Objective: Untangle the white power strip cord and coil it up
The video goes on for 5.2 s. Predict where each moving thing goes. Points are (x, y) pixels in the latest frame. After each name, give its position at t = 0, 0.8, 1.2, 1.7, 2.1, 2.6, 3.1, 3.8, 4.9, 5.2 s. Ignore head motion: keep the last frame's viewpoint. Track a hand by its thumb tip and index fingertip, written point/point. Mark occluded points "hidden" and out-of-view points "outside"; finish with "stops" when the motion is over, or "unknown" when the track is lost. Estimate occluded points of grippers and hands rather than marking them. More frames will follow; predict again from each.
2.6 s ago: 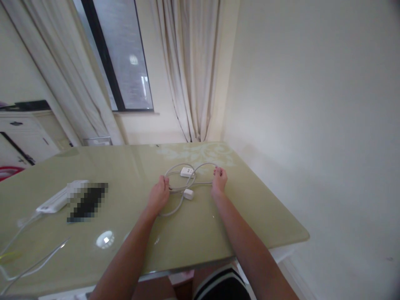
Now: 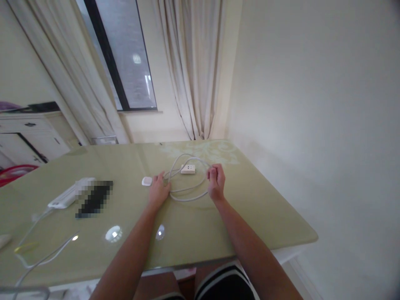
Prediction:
small white power strip with cord and plug: (188, 170) (187, 171) (194, 173) (186, 173) (179, 171) (180, 172) (170, 167) (173, 163) (170, 154) (167, 167)
right hand: (212, 168)/(209, 173) (211, 167)/(211, 163) (180, 191)/(179, 185) (189, 177)/(190, 178) (238, 159)/(235, 160) (246, 165)/(244, 166) (231, 164)/(233, 162) (175, 210)/(176, 204) (249, 117)/(243, 122) (266, 120)/(257, 123)

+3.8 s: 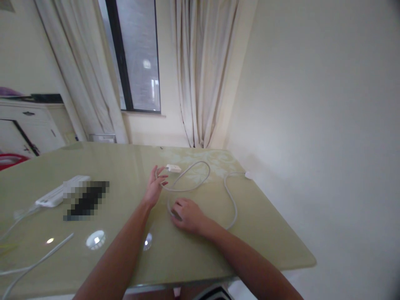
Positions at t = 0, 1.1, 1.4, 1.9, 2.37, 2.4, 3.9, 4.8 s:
small white power strip with cord and plug: (174, 169) (173, 160) (168, 173) (175, 180) (185, 180) (185, 179) (163, 178) (173, 176)
left hand: (165, 177)/(159, 165) (141, 150)/(144, 155) (149, 149)/(152, 154) (188, 157)/(189, 156) (201, 173)/(202, 175) (200, 168)/(201, 172) (185, 157)/(183, 158) (191, 154)/(188, 152)
right hand: (171, 219)/(172, 213) (254, 133)/(247, 137) (270, 138)/(261, 139) (231, 133)/(227, 147) (214, 134)/(216, 144) (212, 136)/(215, 143) (237, 130)/(229, 126) (234, 132)/(229, 128)

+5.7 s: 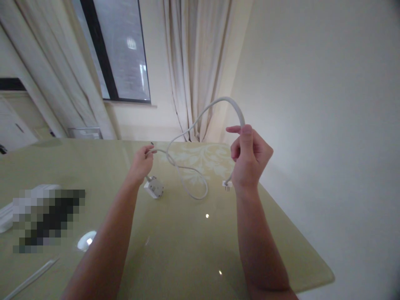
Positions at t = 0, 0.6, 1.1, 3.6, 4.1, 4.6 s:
small white power strip with cord and plug: (154, 187) (151, 194) (152, 194) (235, 170) (329, 244) (295, 226)
left hand: (155, 154)/(156, 147) (167, 149)/(175, 138) (149, 137)/(152, 143) (45, 136)/(50, 127) (70, 126)/(83, 126) unknown
right hand: (252, 126)/(228, 130) (204, 145)/(203, 154) (202, 146)/(204, 153) (254, 138)/(261, 132) (272, 137)/(272, 126) (262, 122)/(258, 121)

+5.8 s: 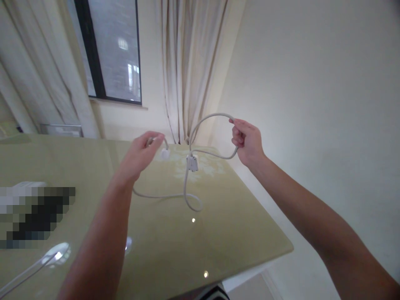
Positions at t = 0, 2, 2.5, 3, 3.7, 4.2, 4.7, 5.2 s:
small white power strip with cord and plug: (193, 163) (258, 159) (262, 190) (219, 143) (211, 199) (204, 213) (191, 183) (189, 174)
left hand: (164, 137)/(162, 137) (132, 97)/(133, 105) (113, 114)/(111, 121) (70, 84)/(68, 77) (140, 172)/(138, 161) (145, 254)/(154, 241) (163, 222)/(169, 219) (152, 176)/(155, 177)

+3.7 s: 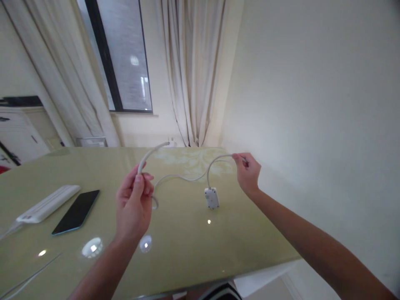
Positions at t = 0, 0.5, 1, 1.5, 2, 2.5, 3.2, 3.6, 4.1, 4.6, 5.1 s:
small white power strip with cord and plug: (212, 198) (209, 212) (198, 183) (195, 175) (194, 171) (192, 182) (195, 174) (196, 177) (199, 181) stops
left hand: (144, 175)/(143, 165) (154, 247)/(163, 236) (172, 221)/(177, 217) (160, 178)/(163, 178) (168, 163)/(166, 168) (152, 146)/(148, 148) (151, 146)/(169, 143) (153, 140)/(171, 141) (172, 151)/(172, 159) (155, 144)/(159, 141) (161, 147)/(163, 144)
right hand: (235, 152)/(234, 157) (271, 261)/(270, 261) (234, 201)/(237, 203) (207, 188)/(207, 180) (214, 138)/(211, 142) (179, 158)/(177, 164) (166, 179)/(169, 170) (162, 178)/(167, 181) (164, 182)/(167, 183) (163, 179)/(168, 183) (159, 188)/(157, 178)

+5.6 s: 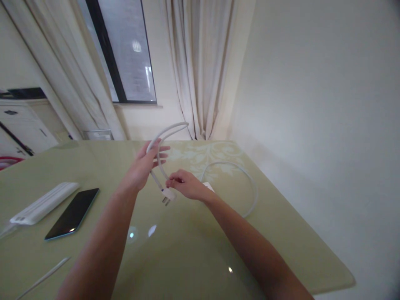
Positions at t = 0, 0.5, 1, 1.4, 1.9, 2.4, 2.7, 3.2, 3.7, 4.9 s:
small white power strip with cord and plug: (208, 187) (207, 200) (207, 195) (205, 200) (208, 194) (209, 199) (212, 191) (210, 200) (208, 201) (204, 207)
left hand: (161, 142)/(162, 142) (165, 158)/(162, 158) (171, 144)/(178, 156) (176, 154)/(174, 169) (102, 134)/(114, 139) (150, 138)/(153, 143) (177, 154)/(175, 163) (177, 158)/(174, 169) (167, 151)/(163, 162) (117, 129)/(120, 139)
right hand: (166, 182)/(169, 188) (175, 162)/(178, 171) (190, 149)/(194, 153) (184, 163)/(180, 151) (194, 159)/(199, 164) (198, 171)/(201, 168) (175, 189)/(175, 183) (174, 172)/(184, 169) (186, 160)/(191, 164) (204, 148)/(204, 146)

